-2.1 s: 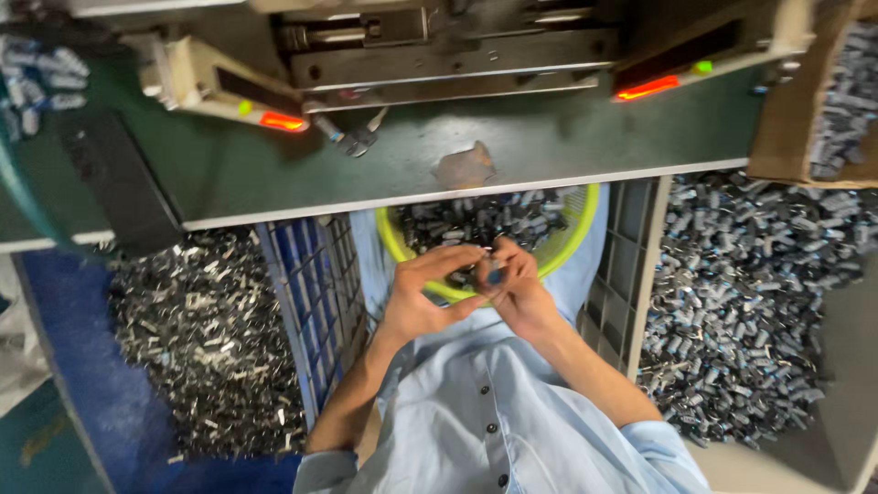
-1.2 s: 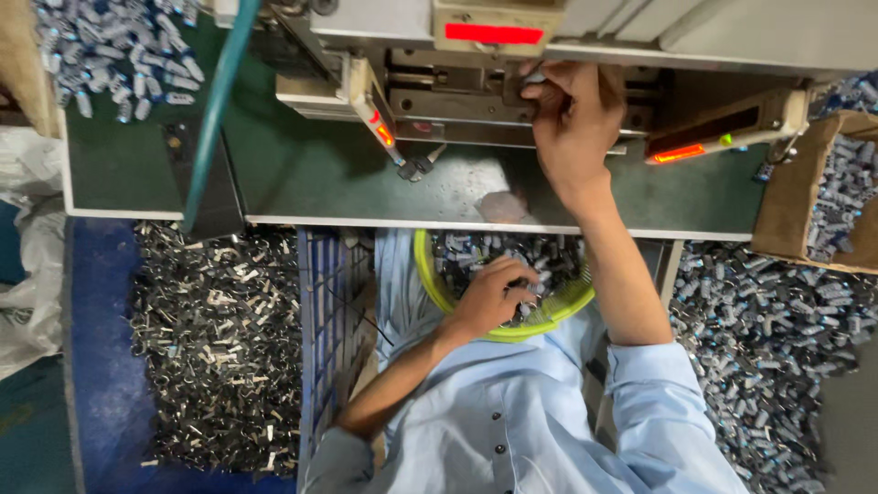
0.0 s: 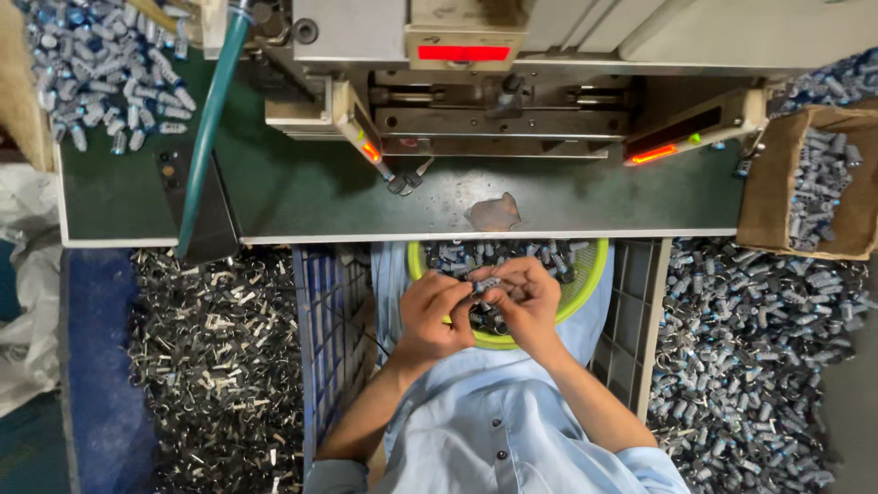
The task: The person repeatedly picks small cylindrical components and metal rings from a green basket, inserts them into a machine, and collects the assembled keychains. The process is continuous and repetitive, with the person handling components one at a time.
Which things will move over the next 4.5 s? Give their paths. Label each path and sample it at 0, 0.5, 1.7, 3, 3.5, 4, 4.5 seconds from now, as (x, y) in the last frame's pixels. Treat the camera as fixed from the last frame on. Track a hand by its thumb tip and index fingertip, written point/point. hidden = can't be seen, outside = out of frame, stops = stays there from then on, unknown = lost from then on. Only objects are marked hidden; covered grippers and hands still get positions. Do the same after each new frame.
small grey-blue cylindrical component: (486, 285) (522, 207) (511, 86) hidden hidden hidden hidden
small grey-blue cylindrical component: hidden hidden (465, 288) (513, 81) (506, 86) (506, 86) hidden
left hand: (462, 296)/(467, 286) (449, 289)/(455, 282) (460, 294)/(452, 280) (462, 290)/(460, 282) (459, 287)/(455, 280) (485, 300)/(482, 292) (483, 282)/(478, 272)
right hand: (487, 291)/(500, 273) (524, 210)/(546, 200) (474, 290)/(475, 280) (536, 86)/(520, 71) (496, 298)/(482, 287) (500, 251)/(495, 226) (499, 273)/(505, 264)

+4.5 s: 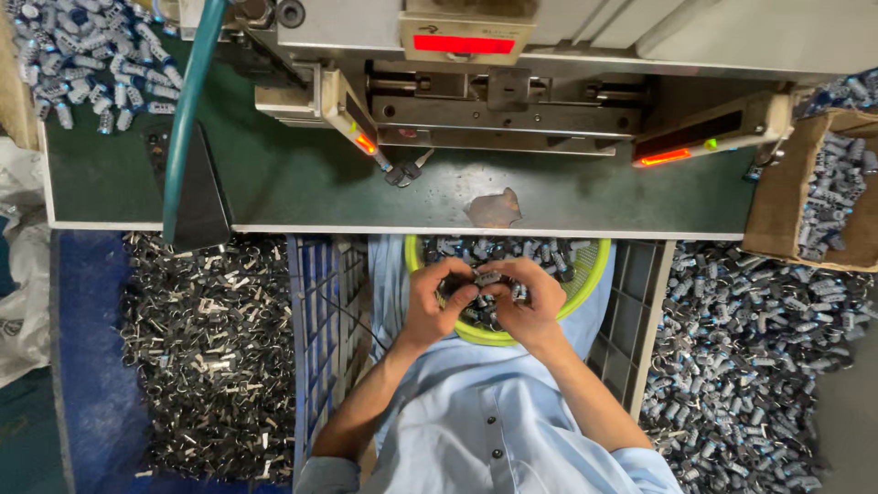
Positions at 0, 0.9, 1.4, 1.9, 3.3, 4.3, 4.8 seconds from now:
small grey-blue cylindrical component: (487, 279) (527, 81) (517, 90) (517, 90) hidden hidden hidden
small grey-blue cylindrical component: hidden hidden (465, 293) (506, 269) (501, 91) hidden hidden
small grey-blue cylindrical component: hidden hidden hidden hidden (474, 277) (499, 292) (534, 144)
left hand: (475, 286)/(471, 276) (439, 288)/(452, 300) (460, 296)/(455, 282) (450, 327)/(455, 312) (448, 290)/(463, 277) (454, 344)/(449, 333) (437, 337)/(444, 332)
right hand: (492, 279)/(499, 270) (533, 86)/(522, 85) (473, 300)/(476, 289) (508, 263)/(519, 254) (497, 289)/(492, 276) (499, 286)/(513, 276) (546, 151)/(531, 131)

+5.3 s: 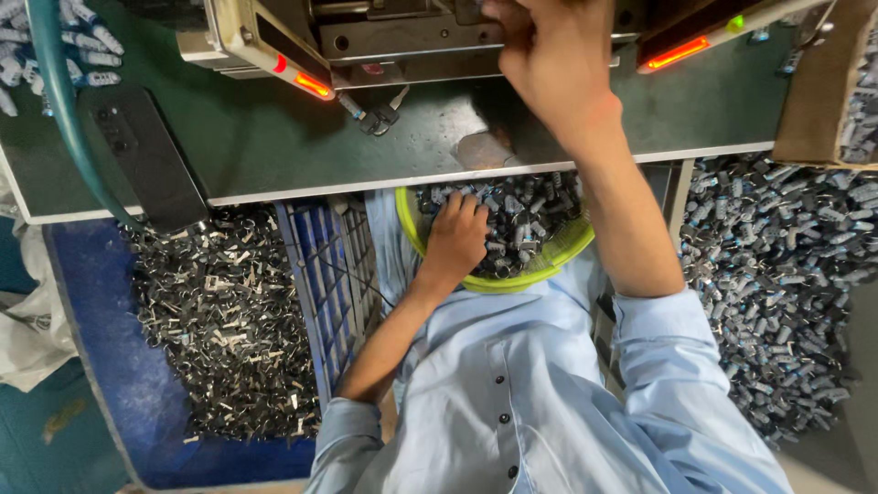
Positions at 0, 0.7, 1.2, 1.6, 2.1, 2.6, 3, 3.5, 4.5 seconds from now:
small grey-blue cylindrical component: hidden (487, 238) (502, 236) (541, 122) outside outside outside outside hidden
small grey-blue cylindrical component: hidden hidden hidden hidden hidden hidden (454, 240) (483, 233) outside
left hand: (484, 226)/(484, 216) (490, 254)/(479, 224) (482, 254)/(478, 242) (448, 250)/(449, 238) (436, 250)/(449, 261) (453, 247)/(464, 258) (444, 249)/(443, 245) (474, 246)/(467, 239) (454, 252)/(448, 242)
right hand: (518, 25)/outside (501, 247)/(497, 230) (503, 231)/(530, 218) (525, 128)/(558, 115) outside outside (463, 244)/(464, 227) (493, 234)/(512, 217) (555, 56)/(538, 60)

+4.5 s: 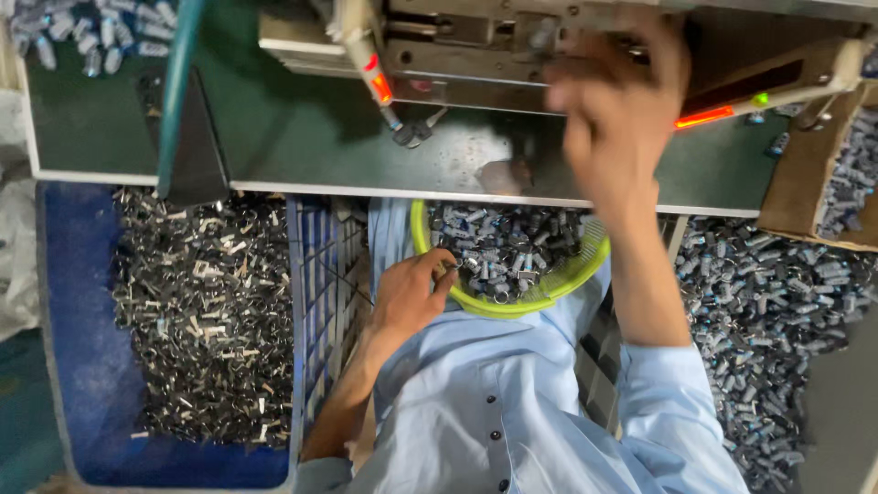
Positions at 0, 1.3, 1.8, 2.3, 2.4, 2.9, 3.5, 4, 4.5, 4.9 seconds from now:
small grey-blue cylindrical component: hidden hidden hidden (509, 260) (513, 255) (556, 75) (539, 37) (539, 37) hidden hidden
bunch of metal rings with black tabs: hidden hidden hidden (478, 261) (476, 264) (454, 263) (429, 256) (467, 250) (457, 254) (457, 255)
left hand: (455, 272)/(450, 263) (478, 241)/(504, 211) (486, 261)/(487, 242) (493, 260)/(492, 254) (492, 263)/(491, 256) (459, 255)/(467, 252) (436, 249)/(442, 247) (486, 258)/(486, 227) (466, 266)/(463, 224) (470, 263)/(463, 242)
right hand: (586, 108)/(572, 109) (502, 244)/(510, 208) (511, 255)/(517, 241) (510, 263)/(531, 262) (515, 254)/(532, 255) (580, 98)/(577, 73) (471, 253)/(457, 224) (506, 248)/(505, 237) (483, 257)/(491, 236) (485, 252)/(495, 230)

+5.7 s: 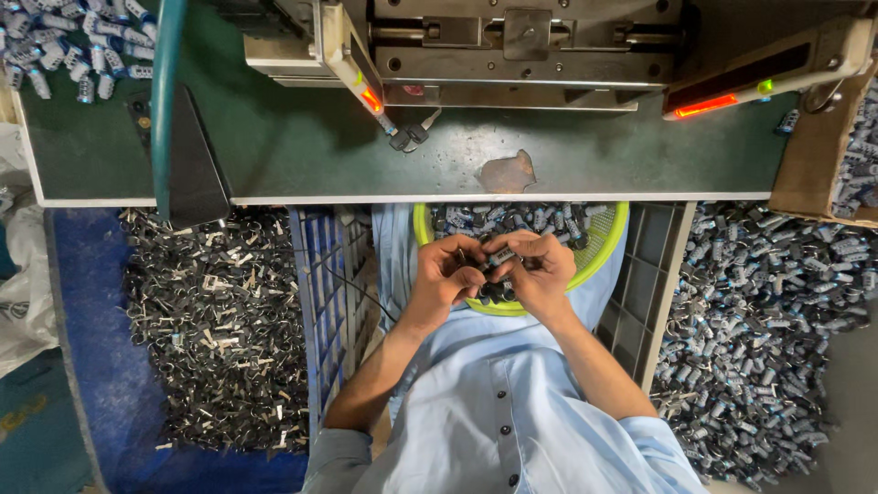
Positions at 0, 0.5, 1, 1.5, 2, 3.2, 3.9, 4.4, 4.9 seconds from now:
small grey-blue cylindrical component: (501, 257) (547, 217) (530, 20) (518, 35) hidden hidden hidden hidden hidden
small grey-blue cylindrical component: hidden hidden hidden hidden hidden (524, 191) (521, 15) (526, 30) (526, 30)
bunch of metal rings with black tabs: (462, 261) (468, 264) (457, 282) (451, 269) (445, 257) (452, 256) (440, 269) (443, 267) (462, 256)
left hand: (484, 273)/(480, 264) (481, 275)/(488, 251) (451, 277)/(474, 270) (448, 270)/(441, 263) (465, 265)/(463, 242) (456, 261)/(461, 251) (448, 266)/(451, 264) (456, 267)/(452, 262) (488, 262)/(479, 241)
right hand: (507, 251)/(515, 242) (549, 207)/(560, 206) (550, 26)/(531, 14) (461, 267)/(454, 246) (477, 254)/(474, 244) (536, 191)/(545, 194) (549, 43)/(536, 22) (471, 262)/(468, 248) (501, 235)/(490, 221)

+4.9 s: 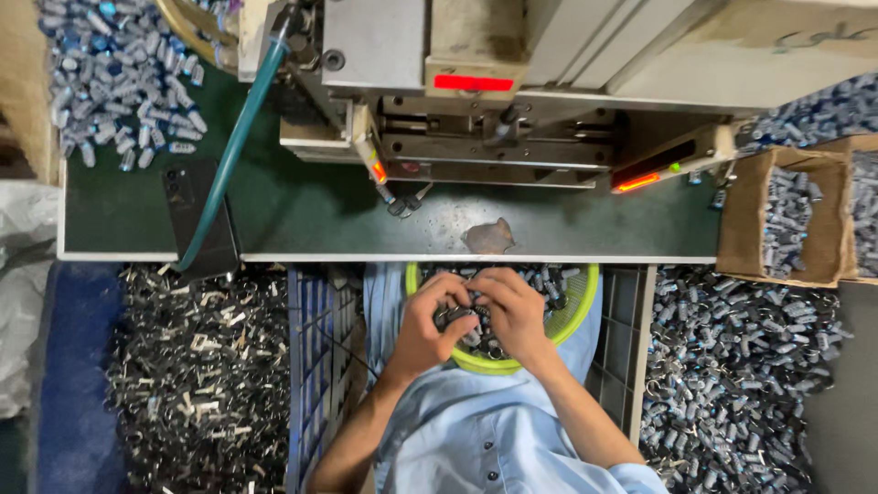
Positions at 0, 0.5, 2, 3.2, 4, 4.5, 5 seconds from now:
small grey-blue cylindrical component: (473, 295) (486, 289) (501, 134) hidden hidden hidden hidden
small grey-blue cylindrical component: hidden hidden (502, 287) (501, 132) (501, 132) hidden hidden
small grey-blue cylindrical component: hidden hidden hidden hidden (476, 319) (532, 232) (507, 127)
bunch of metal rings with black tabs: (450, 314) (448, 308) (442, 309) (216, 430) hidden hidden hidden
left hand: (473, 320)/(465, 301) (458, 302)/(460, 289) (450, 314)/(437, 307) (206, 408)/(188, 402) (466, 321)/(460, 311) (449, 307)/(448, 300) (434, 313)/(443, 324)
right hand: (486, 298)/(475, 284) (493, 285)/(504, 281) (501, 289)/(518, 278) (483, 314)/(469, 305) (491, 326)/(481, 314) (536, 232)/(560, 223) (536, 165)/(521, 165)

